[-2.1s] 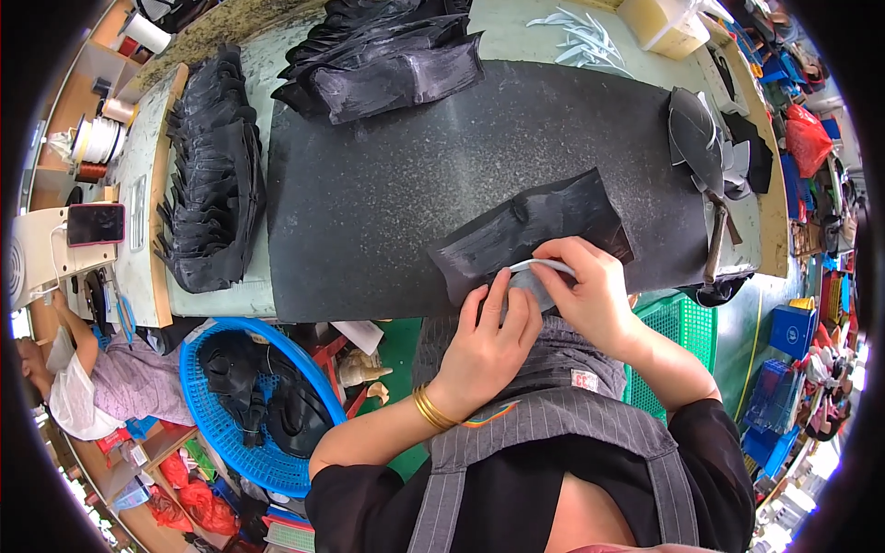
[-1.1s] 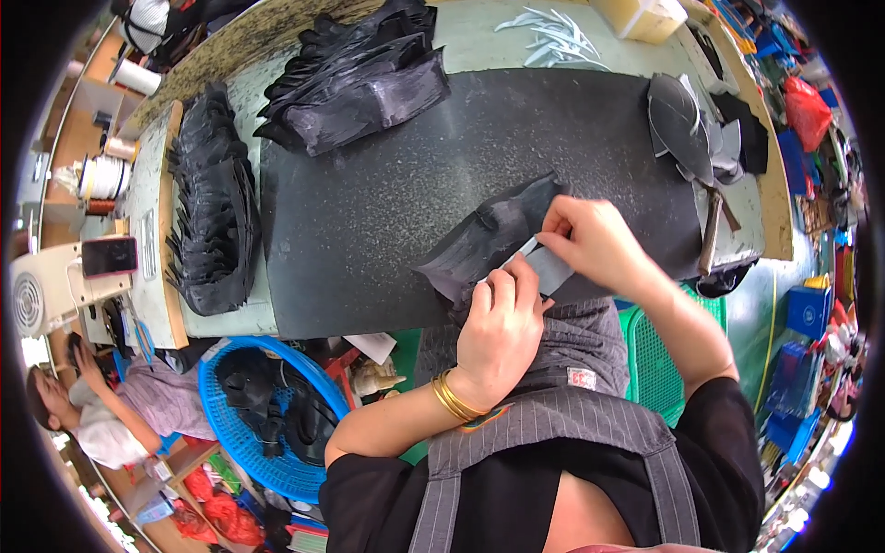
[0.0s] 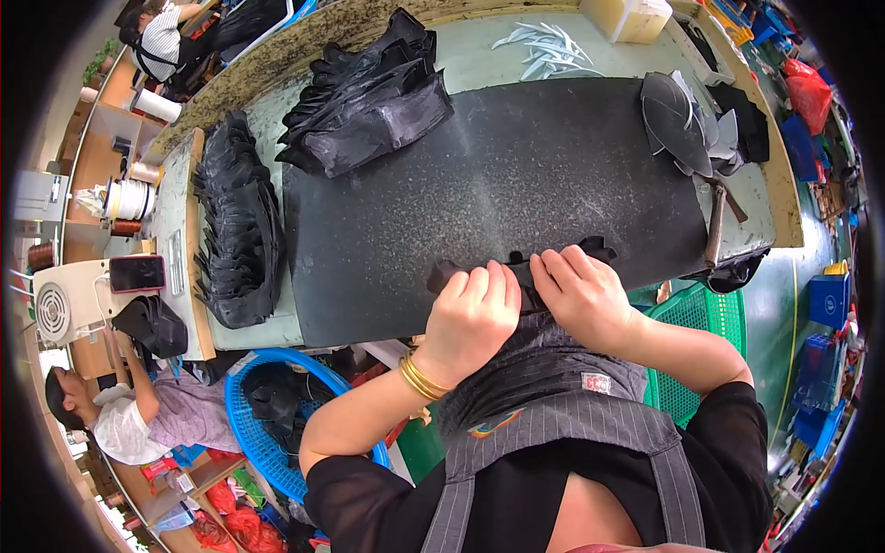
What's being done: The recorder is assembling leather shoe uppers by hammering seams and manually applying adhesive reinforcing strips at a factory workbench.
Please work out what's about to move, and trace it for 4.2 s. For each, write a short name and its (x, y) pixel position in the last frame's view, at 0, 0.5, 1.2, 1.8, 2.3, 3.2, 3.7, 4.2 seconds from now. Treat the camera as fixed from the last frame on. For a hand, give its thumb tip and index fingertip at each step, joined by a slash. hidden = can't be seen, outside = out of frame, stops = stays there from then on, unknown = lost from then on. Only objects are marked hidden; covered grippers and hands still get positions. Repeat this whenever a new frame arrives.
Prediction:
long black leather heel piece: (523, 276) (517, 275) (521, 278) (521, 282) (530, 283) (519, 282) (513, 282) (507, 266)
left hand: (496, 293)/(499, 275) (494, 298)/(500, 269) (535, 322)/(518, 306) (554, 302)/(552, 278) (562, 306)/(556, 297) (527, 323)/(538, 300) (466, 311)/(445, 304) (484, 304)/(481, 283)
right hand: (550, 298)/(540, 262) (552, 304)/(532, 277) (563, 322)/(541, 291) (571, 255)/(586, 260) (566, 248)/(578, 246) (571, 320)/(549, 279) (508, 346)/(499, 282) (506, 264)/(520, 263)

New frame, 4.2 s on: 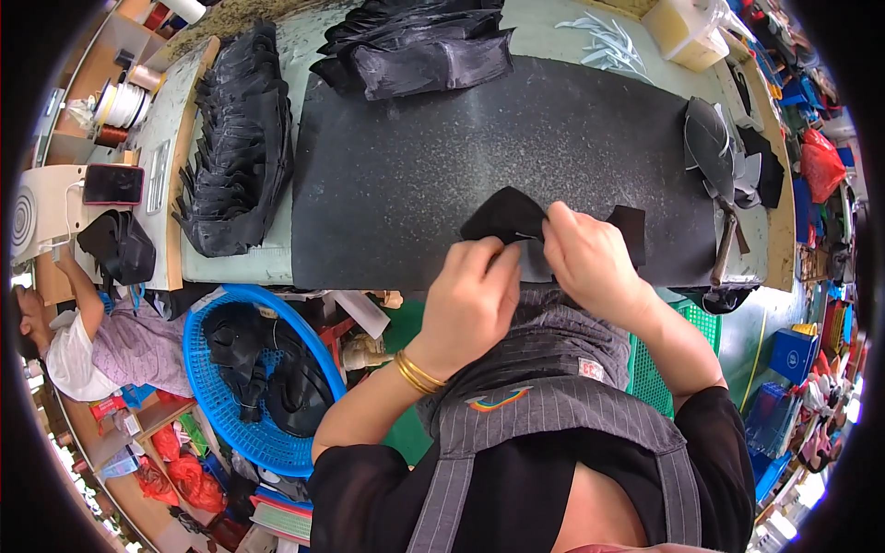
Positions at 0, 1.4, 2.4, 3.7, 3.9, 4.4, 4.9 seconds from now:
long black leather heel piece: (545, 235) (537, 247) (546, 252) (550, 244) (553, 244) (547, 251) (545, 254)
left hand: (514, 269)/(516, 247) (487, 221)/(466, 231) (483, 230)/(473, 218) (537, 304)/(536, 265) (541, 281)/(548, 257) (515, 287)/(531, 271) (514, 283)/(529, 271)
right hand: (542, 233)/(557, 236) (510, 283)/(512, 266) (520, 278)/(500, 234) (564, 286)/(560, 261) (573, 282)/(563, 263) (574, 299)/(562, 274) (563, 310)/(555, 287)

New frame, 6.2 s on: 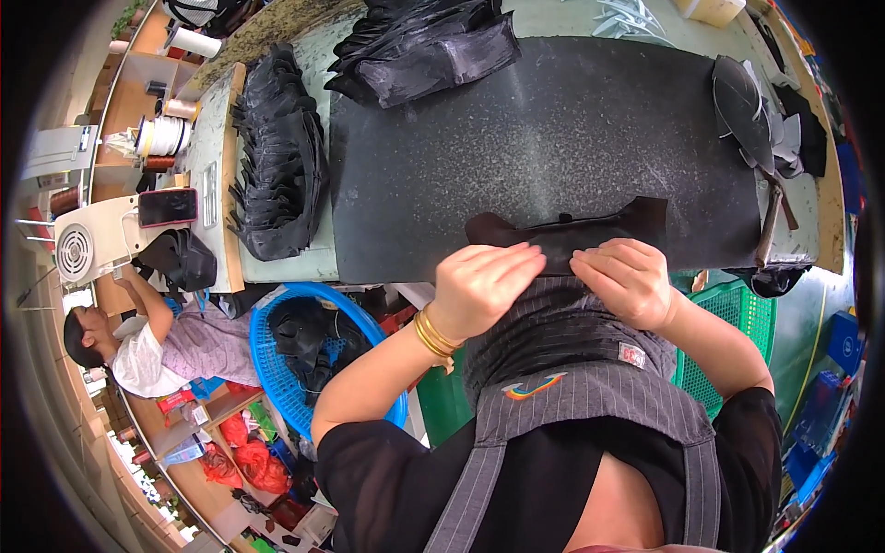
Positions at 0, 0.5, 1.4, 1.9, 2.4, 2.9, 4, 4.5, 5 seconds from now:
long black leather heel piece: (564, 242) (569, 237) (557, 245) (569, 239) (321, 179) (285, 314) hidden hidden hidden
stack of black leather shoe uppers: (178, 259) (178, 259) (178, 259) (178, 259) (178, 259) (178, 259) (183, 261) (223, 186) (429, 68)
stack of black fabric patches: (803, 129) (803, 129) (803, 129) (803, 129) (803, 129) (803, 129) (803, 129) (788, 118) (787, 120)
left hand: (524, 278)/(537, 262) (486, 278)/(516, 262) (546, 284)/(554, 261) (543, 277)/(556, 257) (328, 200)/(316, 186) (322, 334)/(302, 329) (199, 272)/(176, 276) (282, 189)/(203, 205) (496, 94)/(453, 44)
right hand: (591, 287)/(579, 264) (562, 287)/(542, 251) (597, 289)/(580, 255) (609, 277)/(608, 254) (617, 225)/(612, 215) (642, 197)/(635, 188) (663, 222)/(666, 212) (801, 136)/(807, 170) (798, 128)/(806, 144)

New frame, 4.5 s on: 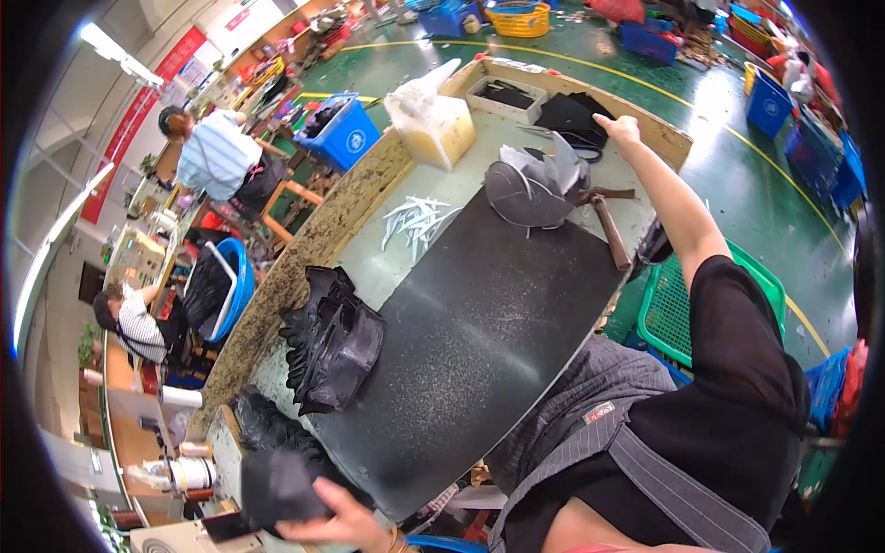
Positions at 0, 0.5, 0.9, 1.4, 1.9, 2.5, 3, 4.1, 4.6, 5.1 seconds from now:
stack of black leather shoe uppers: (283, 491) (347, 372) (317, 374) (317, 380) (319, 406) (322, 397) (329, 400) stops
stack of black fabric patches: (573, 120) (575, 122) (566, 126) (471, 276) stops
single black fabric patch: hidden hidden hidden hidden (486, 220) (424, 386) (429, 419) (410, 413) (450, 423) (466, 419)
single black leather shoe upper: hidden hidden hidden hidden hidden (327, 424) (285, 469) (392, 384) (416, 382) (461, 390)
left hand: (317, 481)/(274, 505) (396, 351)/(350, 342) (322, 345)/(313, 340) (304, 376)/(327, 377) (310, 394)/(319, 397) (314, 387)/(323, 376) (277, 473)/(278, 464) (458, 449)/(413, 414) (438, 432)/(423, 424) (453, 433)/(443, 429)
right hand: (590, 117)/(618, 126) (585, 113)/(600, 112) (573, 108)/(557, 79) (502, 284)/(478, 256) (513, 239)/(495, 230) (363, 395)/(335, 385) (416, 432)/(405, 404) (410, 380)/(415, 381) (469, 397)/(455, 394) (490, 404)/(477, 400)

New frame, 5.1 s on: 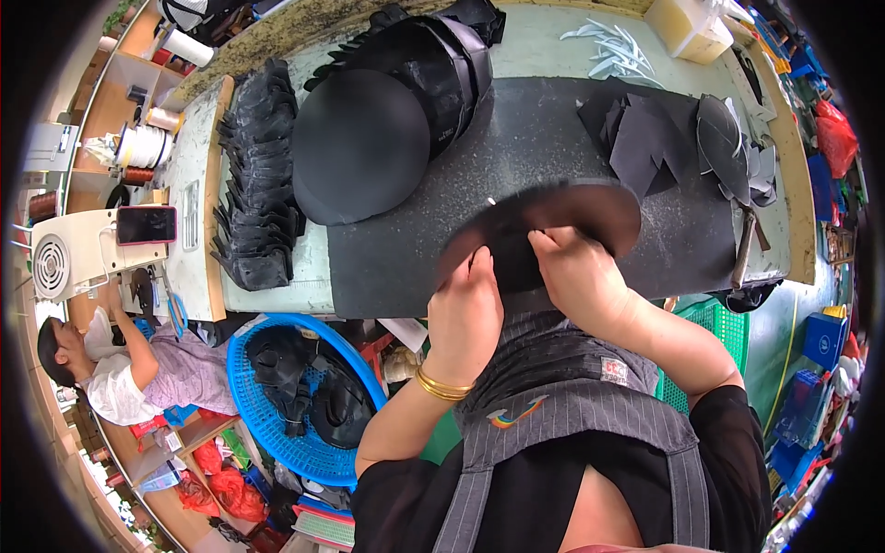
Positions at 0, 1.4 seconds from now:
left hand: (491, 266)/(483, 253) (502, 298)/(515, 272)

